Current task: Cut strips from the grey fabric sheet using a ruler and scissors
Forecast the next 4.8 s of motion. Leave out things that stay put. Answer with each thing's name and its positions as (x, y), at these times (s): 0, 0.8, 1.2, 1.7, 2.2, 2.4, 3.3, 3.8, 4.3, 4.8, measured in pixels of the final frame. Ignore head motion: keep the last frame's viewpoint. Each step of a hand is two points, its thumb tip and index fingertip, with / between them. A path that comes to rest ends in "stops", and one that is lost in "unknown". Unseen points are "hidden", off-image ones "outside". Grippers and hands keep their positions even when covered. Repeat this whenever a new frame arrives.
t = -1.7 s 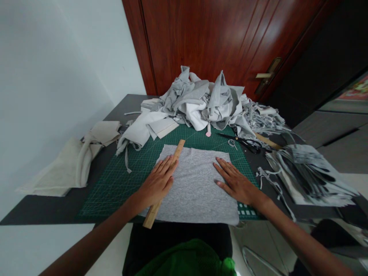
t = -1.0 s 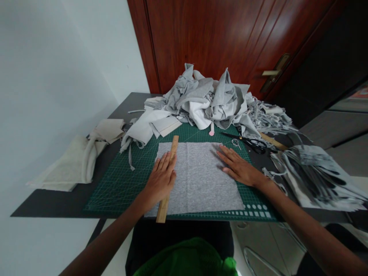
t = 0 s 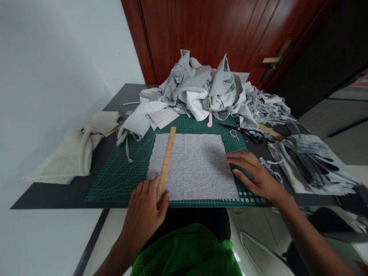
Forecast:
wooden ruler: (166, 166) (166, 163) (166, 162) (166, 158) (201, 183) (199, 193) (193, 137) (194, 140) (191, 141) (191, 138)
left hand: (165, 191)/(161, 179) (158, 188)/(155, 187) (152, 187)/(150, 184) (141, 179)/(143, 182) (164, 187)/(161, 198) (166, 189)/(161, 203) (172, 139)/(173, 134) (168, 140)/(171, 138) (167, 141)/(171, 136) (165, 137)/(171, 134)
right hand: (235, 173)/(224, 162) (217, 195)/(208, 178) (220, 197)/(212, 179) (219, 196)/(212, 178) (236, 190)/(246, 172) (242, 188)/(240, 174) (221, 142)/(217, 138) (221, 144)/(218, 140) (217, 144)/(215, 140) (219, 142)/(215, 136)

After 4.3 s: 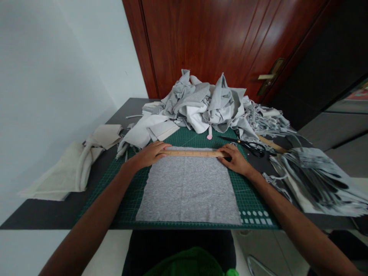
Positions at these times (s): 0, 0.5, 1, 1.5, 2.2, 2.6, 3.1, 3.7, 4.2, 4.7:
left hand: (168, 154)/(172, 148) (166, 150)/(171, 146) (166, 151)/(169, 149) (161, 151)/(161, 150) (164, 148)/(165, 146) (174, 147)/(177, 146) (175, 147)/(176, 149) (169, 150)/(179, 147) (195, 150)/(193, 150) (210, 149)/(210, 150)
right hand: (218, 157)/(216, 153) (220, 155)/(216, 149) (222, 155)/(218, 146) (221, 155)/(218, 146) (223, 151)/(218, 147) (220, 150)/(216, 149) (218, 151)/(217, 150) (212, 150)/(211, 152) (211, 149)/(210, 151) (214, 149)/(211, 148)

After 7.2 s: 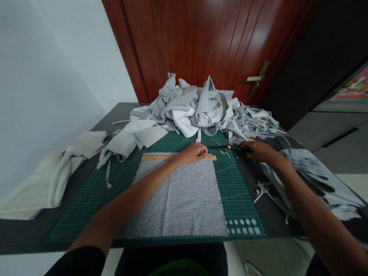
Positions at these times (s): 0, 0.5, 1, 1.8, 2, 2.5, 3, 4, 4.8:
black scissors: (233, 148) (248, 148) (238, 156) (231, 156) (229, 156) (230, 155) (229, 156) (230, 156) (226, 155)
right hand: (248, 154)/(240, 148) (257, 158)/(253, 150) (254, 164)/(246, 158) (246, 165)/(243, 163) (244, 165)/(243, 163) (245, 164)/(243, 163) (245, 164)/(245, 163) (245, 163)/(244, 163) (241, 164)/(241, 162)

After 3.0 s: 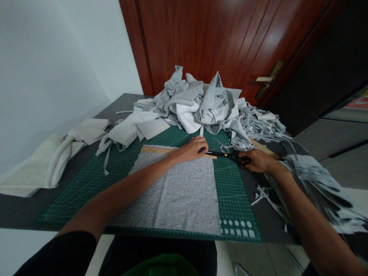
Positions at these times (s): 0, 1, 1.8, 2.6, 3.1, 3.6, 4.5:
left hand: (208, 150)/(206, 153) (208, 150)/(206, 152) (208, 150)/(206, 152) (208, 150)/(207, 153) (198, 144)/(200, 147) (197, 150)/(195, 152) (197, 149)/(194, 151)

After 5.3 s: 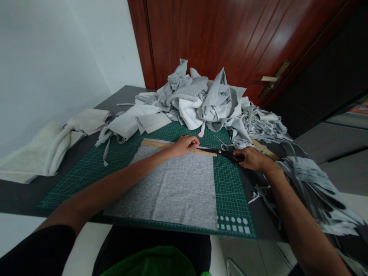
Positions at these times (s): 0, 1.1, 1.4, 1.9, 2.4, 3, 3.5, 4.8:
black scissors: (224, 153) (222, 153) (222, 152) (219, 152) (215, 151) stops
left hand: (197, 146)/(198, 146) (196, 146)/(195, 147) (197, 145)/(195, 147) (196, 145)/(195, 147) (195, 144)/(195, 146) (196, 145)/(195, 147) (197, 145)/(195, 146) (188, 144)/(186, 146)
right hand: (238, 163)/(238, 162) (237, 163)/(236, 162) (237, 163)/(237, 161) (234, 162)/(233, 160) stops

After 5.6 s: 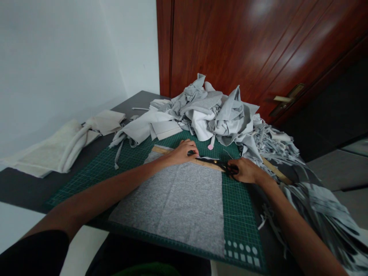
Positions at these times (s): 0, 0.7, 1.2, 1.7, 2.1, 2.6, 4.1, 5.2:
black scissors: (219, 163) (218, 164) (218, 164) (218, 163) (218, 163) (217, 163) (213, 163) (210, 162)
left hand: (198, 156)/(196, 157) (199, 156)/(196, 157) (199, 156)/(196, 157) (192, 156)/(191, 157) (191, 156)/(189, 158) (191, 157)/(190, 155) stops
right hand: (232, 175)/(233, 174) (231, 174)/(233, 173) (231, 174)/(232, 174) (231, 174)/(233, 174) (231, 173)/(233, 174) (231, 174)/(232, 173) (227, 175)/(228, 174) (224, 174)/(226, 173)

